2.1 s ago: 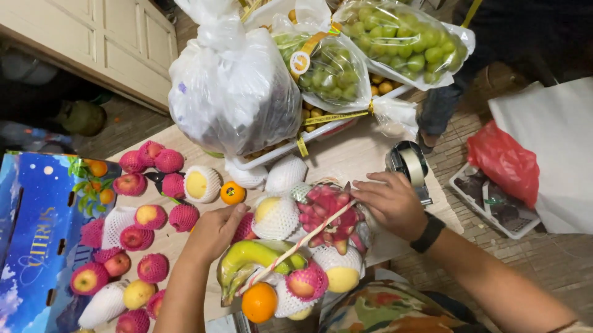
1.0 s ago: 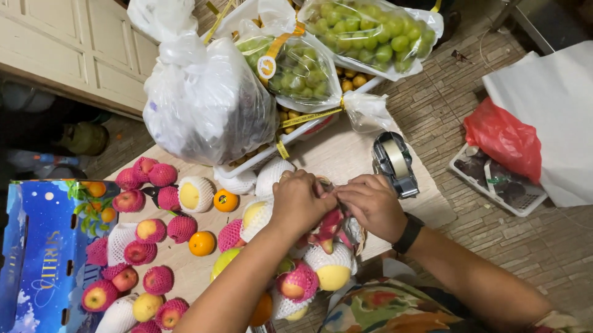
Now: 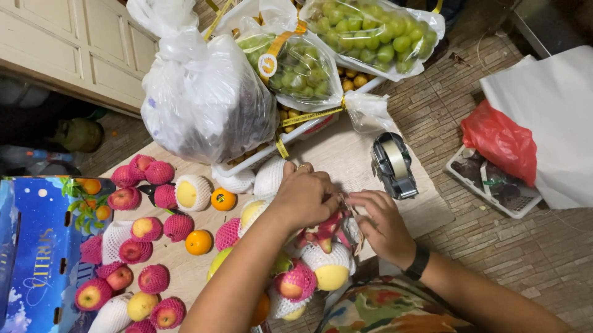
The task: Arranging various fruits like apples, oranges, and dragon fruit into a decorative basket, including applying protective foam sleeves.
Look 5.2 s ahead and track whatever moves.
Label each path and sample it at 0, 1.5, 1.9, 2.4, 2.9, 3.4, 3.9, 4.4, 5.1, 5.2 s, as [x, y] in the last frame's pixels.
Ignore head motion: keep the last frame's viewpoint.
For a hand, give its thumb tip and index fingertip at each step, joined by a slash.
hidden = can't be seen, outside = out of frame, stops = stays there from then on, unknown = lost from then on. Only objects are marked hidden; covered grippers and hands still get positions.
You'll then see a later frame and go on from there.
red apple in pink foam sleeve: [294, 283] [294, 283] [294, 283] [294, 283] [294, 283] [293, 273] [301, 279] [291, 328] [277, 285] [280, 282]
orange: [261, 309] [261, 309] [261, 309] [261, 309] [256, 298] [253, 292] stops
left hand: [338, 202]/[333, 203] [409, 274]/[404, 257] [359, 330]/[357, 315] [198, 306]/[190, 300] [247, 308]/[230, 300] [201, 304]/[207, 258] [204, 303]/[212, 257] outside/[276, 311] [283, 309]/[249, 290] [284, 305]/[252, 287]
right hand: [359, 219]/[346, 207] [428, 196]/[434, 179] [419, 194]/[427, 176] [403, 202]/[419, 186] [306, 300]/[306, 258] [295, 289]/[302, 256] [306, 296]/[307, 274] outside [303, 290]/[290, 274] [304, 285]/[292, 271]

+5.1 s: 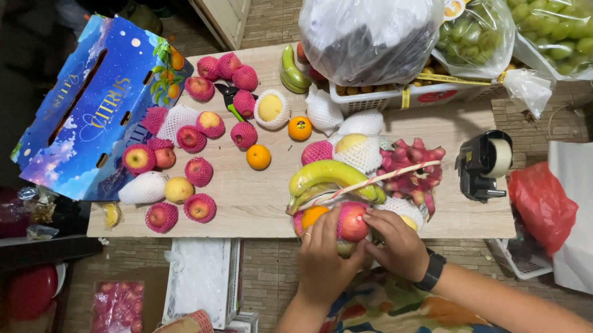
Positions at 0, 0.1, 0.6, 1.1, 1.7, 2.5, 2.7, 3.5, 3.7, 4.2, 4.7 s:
orange with a sticker: [258, 157] [258, 157] [258, 157] [258, 157] [258, 157] [247, 164] [270, 214] [400, 213] [394, 208] stops
left hand: [364, 240]/[340, 208] [364, 237]/[341, 209] [361, 236]/[339, 206] [360, 241]/[338, 210] [243, 190]/[214, 175] [263, 171]/[238, 154] [270, 227]/[258, 192] [373, 231]/[363, 198] [369, 223]/[356, 187] [370, 234]/[330, 190] [351, 244]/[301, 199]
right hand: [365, 238]/[366, 217] [365, 235]/[367, 216] [366, 239]/[364, 221] [371, 243]/[371, 226] [486, 193]/[521, 181] [430, 246]/[465, 239] [355, 259]/[383, 232] [390, 234]/[418, 206] [382, 225]/[410, 201] [384, 229]/[411, 205] [385, 229]/[413, 207]

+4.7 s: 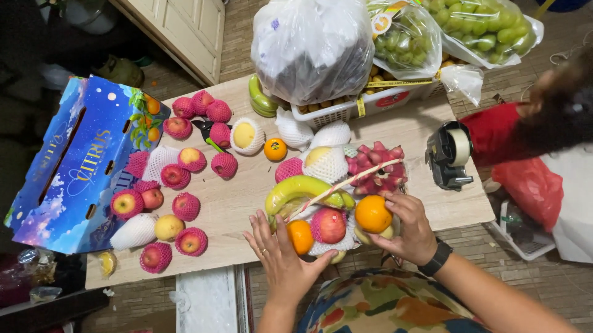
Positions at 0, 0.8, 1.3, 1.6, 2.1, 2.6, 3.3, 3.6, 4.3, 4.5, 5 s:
red apple in pink foam sleeve: [328, 226] [328, 226] [328, 226] [328, 226] [328, 226] [328, 226] [328, 226] [328, 226] [332, 227] [331, 236] [268, 264]
orange with a sticker: [373, 214] [375, 214] [388, 214] [399, 211] [311, 200] [321, 215] [395, 212] [382, 235] [384, 236] [386, 235] [319, 230]
orange: [298, 237] [298, 237] [298, 237] [298, 237] [298, 237] [298, 237] [300, 236] [292, 234] [282, 240] stops
left hand: [337, 252]/[277, 216] [329, 253]/[267, 215] [331, 254]/[270, 214] [308, 245]/[272, 213] [266, 217]/[267, 200] [284, 225]/[283, 205] [329, 247]/[318, 224] [327, 246]/[307, 227] [346, 241]/[317, 218] [345, 251]/[315, 227] [289, 274]/[248, 257]
right hand: [370, 232]/[388, 206] [371, 232]/[385, 203] [381, 233]/[401, 204] [388, 230]/[414, 198] [318, 220]/[311, 181] [320, 240]/[328, 193] [381, 231]/[420, 207] [372, 254]/[402, 223] [377, 259]/[400, 224] [381, 260]/[403, 223] [322, 251]/[329, 233]

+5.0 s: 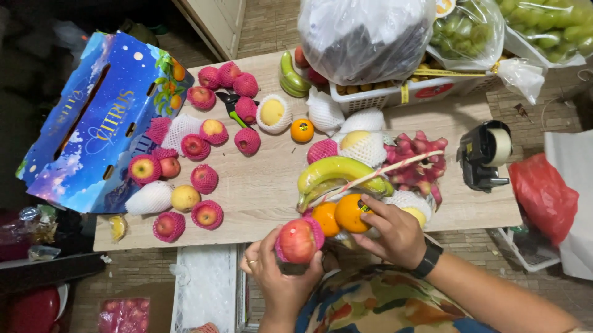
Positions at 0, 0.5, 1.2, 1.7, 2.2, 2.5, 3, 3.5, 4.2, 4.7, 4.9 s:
red apple in pink foam sleeve: [298, 240] [318, 242] [379, 243] [383, 232] [383, 218] [385, 221] [409, 230] [391, 229] [385, 234] stops
orange with a sticker: [353, 213] [349, 201] [347, 199] [346, 199] [351, 198] [355, 202] [356, 206] [350, 199] stops
left hand: [321, 253]/[280, 231] [334, 255]/[303, 228] [381, 262]/[374, 239] [387, 235]/[385, 224] [391, 229]/[386, 206] [388, 243]/[376, 209] [374, 229]/[373, 209] [363, 234]/[374, 210] [393, 263]/[372, 212] [389, 255]/[368, 214] [395, 263]/[369, 213]
right hand: [354, 234]/[366, 216] [348, 222]/[358, 203] [373, 216]/[359, 200] [378, 212]/[362, 198] [387, 253]/[398, 209] [380, 242]/[394, 203] [433, 215]/[397, 211] [405, 238]/[396, 210] [404, 232]/[391, 214] [399, 251]/[391, 217] [396, 252]/[391, 217]

